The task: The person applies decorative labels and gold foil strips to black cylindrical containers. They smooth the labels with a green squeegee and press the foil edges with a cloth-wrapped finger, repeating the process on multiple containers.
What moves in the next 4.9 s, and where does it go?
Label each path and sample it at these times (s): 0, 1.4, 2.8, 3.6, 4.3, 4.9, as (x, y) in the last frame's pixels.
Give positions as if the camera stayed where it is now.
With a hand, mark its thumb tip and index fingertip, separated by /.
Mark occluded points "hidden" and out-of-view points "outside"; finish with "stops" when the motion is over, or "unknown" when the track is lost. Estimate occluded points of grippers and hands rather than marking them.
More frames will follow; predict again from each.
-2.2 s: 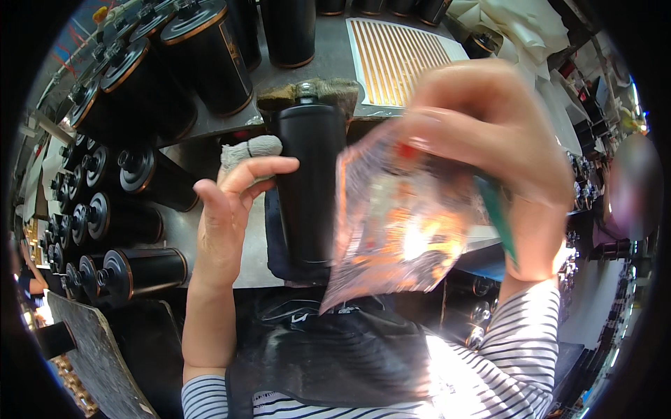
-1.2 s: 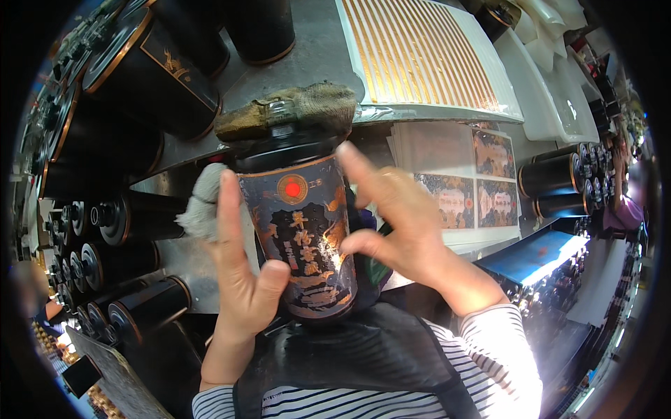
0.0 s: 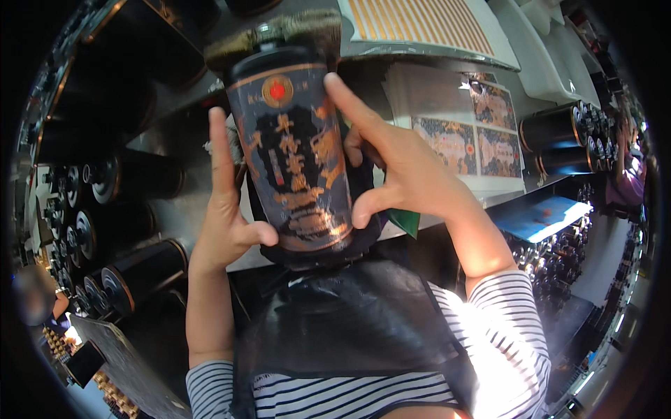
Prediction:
black cylindrical bottle: (294, 152) (287, 162) (273, 137) (281, 159) (273, 142) (283, 155)
ornate black and gold label: (294, 159) (300, 170) (277, 121) (283, 159) (269, 142) (275, 163)
green squeegee: (403, 220) (285, 178) (279, 205) (242, 168) (285, 245) (319, 298)
left hand: (282, 238)/(219, 116) (314, 233)/(243, 157) (285, 262)/(238, 192) (310, 241)/(239, 186) (309, 234)/(240, 185) (313, 242)/(266, 190)
right hand: (349, 225)/(328, 79) (304, 164)/(254, 144) (330, 223)/(312, 201) (284, 131)/(274, 92) (322, 189)/(315, 171) (354, 286)/(340, 274)

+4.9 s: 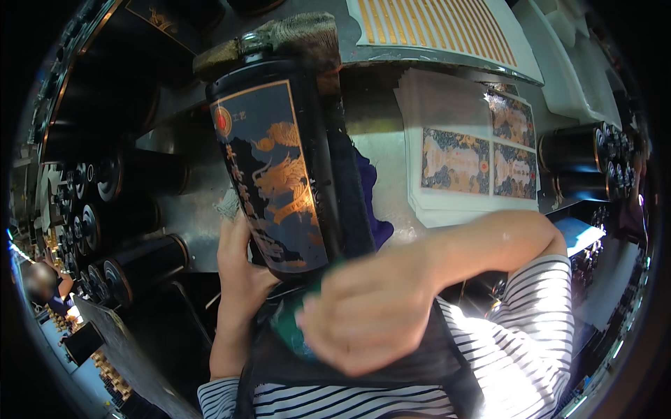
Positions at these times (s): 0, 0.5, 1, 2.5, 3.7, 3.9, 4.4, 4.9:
ornate black and gold label: (268, 176) (268, 176) (279, 178) (281, 183) stops
green squeegee: (294, 323) (276, 160) (347, 114) (523, 128) (488, 297) (483, 288) (399, 154) (379, 130)
gold foil strip: hidden hidden hidden (489, 19) (428, 259) (392, 254) (259, 101) (257, 96)
left hand: (305, 257)/(261, 202) (296, 251)/(262, 207) (323, 299)/(224, 168) (170, 217)/(177, 172) (420, 249)/(426, 250) (352, 240)/(378, 251) (209, 111)/(210, 119) (215, 106)/(204, 116)
right hand: (332, 313)/(314, 303) (310, 172)/(311, 135) (357, 128)/(367, 59) (511, 91)/(512, 64) (455, 243)/(453, 199) (420, 238)/(399, 217) (308, 95)/(333, 88) (304, 87)/(325, 82)

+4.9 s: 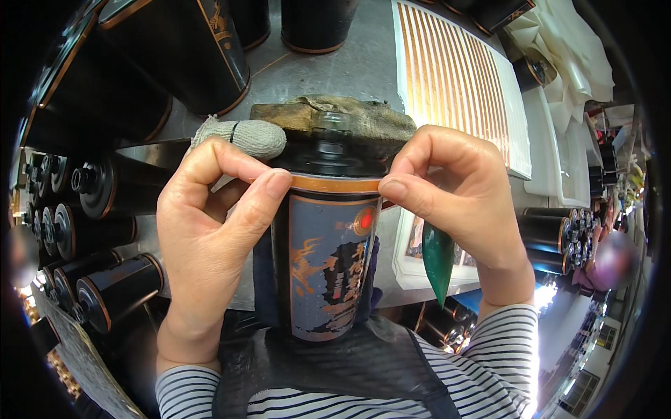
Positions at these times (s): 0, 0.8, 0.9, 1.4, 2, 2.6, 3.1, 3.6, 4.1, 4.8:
black cylindrical bottle: (327, 246) (327, 246) (327, 246) (330, 240) (328, 249) (355, 289) (355, 289) (329, 260) (340, 256) (332, 258)
ornate black and gold label: (330, 264) (330, 264) (330, 264) (334, 258) (330, 251) hidden hidden (304, 254) (316, 216) hidden
green squeegee: (437, 257) (431, 256) (432, 257) (432, 257) (449, 251) (458, 242) (463, 236) (458, 247) (455, 243) (445, 248)
gold foil strip: (333, 185) (332, 185) (338, 184) (330, 178) (337, 169) (418, 180) (401, 176) (354, 169) (356, 162) (340, 164)
left hand: (283, 178)/(264, 183) (274, 156)/(278, 127) (262, 165)/(272, 133) (346, 265)/(294, 166) (369, 287)/(276, 159) (359, 256)/(393, 178) (329, 258)/(392, 196) (339, 270)/(269, 165) (371, 283)/(279, 167) (372, 282)/(283, 169)
right hand: (381, 192)/(398, 191) (383, 189)/(407, 189) (385, 190)/(408, 189) (379, 185)/(405, 191) (409, 174)/(408, 179) (428, 167)/(422, 174) (446, 160)/(430, 177) (426, 174)/(429, 176) (427, 174)/(424, 178) (417, 175)/(416, 179)

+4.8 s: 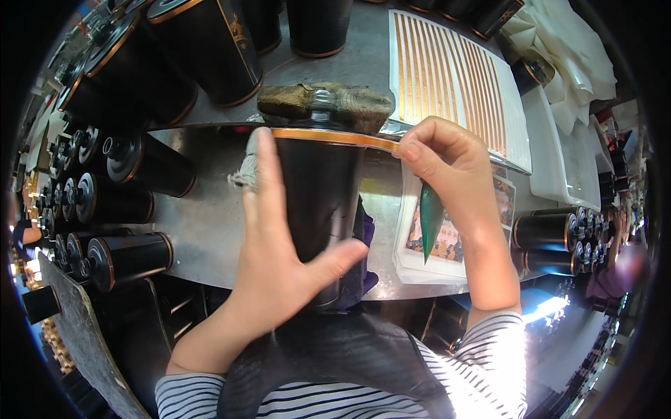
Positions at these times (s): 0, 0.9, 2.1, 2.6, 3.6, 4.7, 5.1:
ornate black and gold label: hidden hidden (347, 223) (344, 235) (345, 240) stops
green squeegee: (430, 217) (410, 214) (380, 278) (380, 267) hidden hidden hidden
gold foil strip: (330, 137) (327, 138) (344, 141) (324, 141) (330, 142) (323, 144) (314, 144)
left hand: (355, 241)/(281, 138) (316, 220)/(279, 136) (308, 175)/(339, 121) (290, 180)/(285, 166) (291, 112)/(301, 100) (311, 135)/(314, 128) (320, 146)/(321, 128)
right hand: (397, 145)/(399, 153) (373, 139)/(375, 144) (350, 229)/(378, 149) (341, 229)/(363, 145) (343, 221)/(356, 143) stops

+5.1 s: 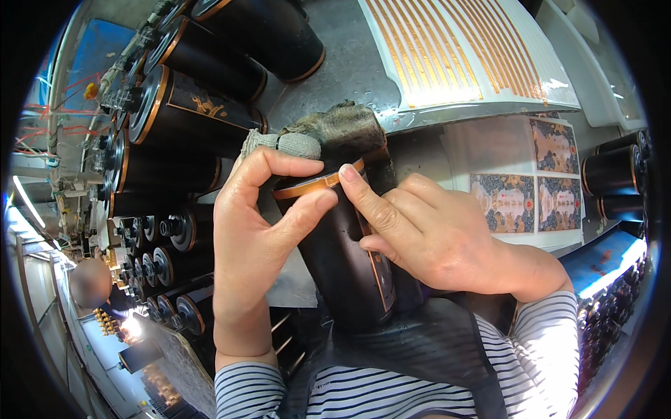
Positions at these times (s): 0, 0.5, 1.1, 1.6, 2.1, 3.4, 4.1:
black cylindrical bottle: (341, 246) (339, 249) (349, 248) (345, 241) (363, 249) (349, 220) (363, 238)
ornate black and gold label: (380, 264) (381, 270) (382, 281) (364, 251) (367, 302) hidden (354, 231)
green squeegee: hidden hidden hidden (418, 321) (457, 286) (290, 270) (550, 222)
gold foil strip: (315, 185) (332, 180) (308, 191) (309, 184) (313, 185) (322, 169) (317, 191)
left hand: (320, 185)/(315, 166) (316, 181)/(311, 168) (328, 177)/(316, 173) (332, 241)/(287, 183) (360, 238)/(393, 190) (312, 241)/(295, 187) (400, 321)/(429, 296)
right hand: (374, 243)/(349, 172) (372, 245)/(348, 173) (381, 247)/(354, 172) (374, 296)/(366, 199) (402, 231)/(397, 194) (296, 266)/(263, 253) (551, 179)/(560, 182)

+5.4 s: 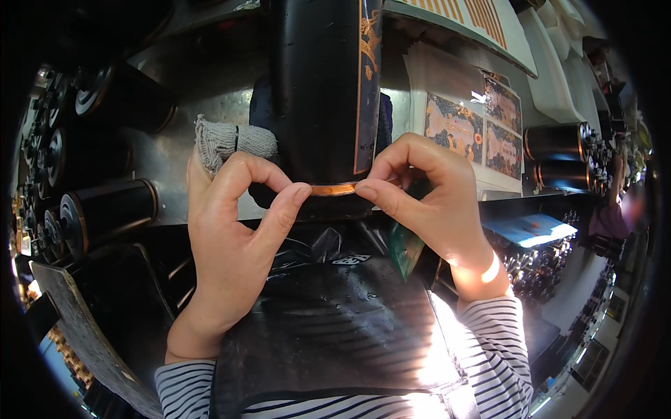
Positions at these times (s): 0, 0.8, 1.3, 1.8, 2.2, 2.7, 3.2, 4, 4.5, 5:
black cylindrical bottle: (323, 84) (323, 84) (323, 84) (323, 84) (319, 91) (322, 97) (318, 96) (323, 88) (323, 88) (309, 90)
ornate black and gold label: (368, 79) (368, 79) (368, 79) (368, 79) (354, 90) (334, 94) (329, 92) (323, 83) (323, 83) (308, 90)
green squeegee: (405, 247) (410, 247) (412, 245) (414, 239) (421, 237) (421, 233) stops
gold foil strip: (332, 190) (352, 192) (358, 188) (364, 185) (329, 190) (324, 196) (329, 196) (343, 190) (329, 193) (329, 192)
left hand: (300, 192)/(276, 198) (298, 217)/(315, 177) (299, 228)/(322, 196) (318, 231)/(342, 207) (327, 176)/(274, 88) (337, 229)/(363, 217) (341, 184)/(264, 82) (359, 216)/(384, 197) (302, 220)/(289, 176) (320, 176)/(285, 100)
right hand: (361, 190)/(377, 181) (366, 187)/(391, 184) (368, 184)/(395, 179) (377, 163)/(385, 182) (373, 179)/(381, 177) (377, 170)/(378, 171) (379, 174)/(381, 175) (388, 161)/(383, 167) (370, 184)/(378, 180) (374, 173)/(378, 174)

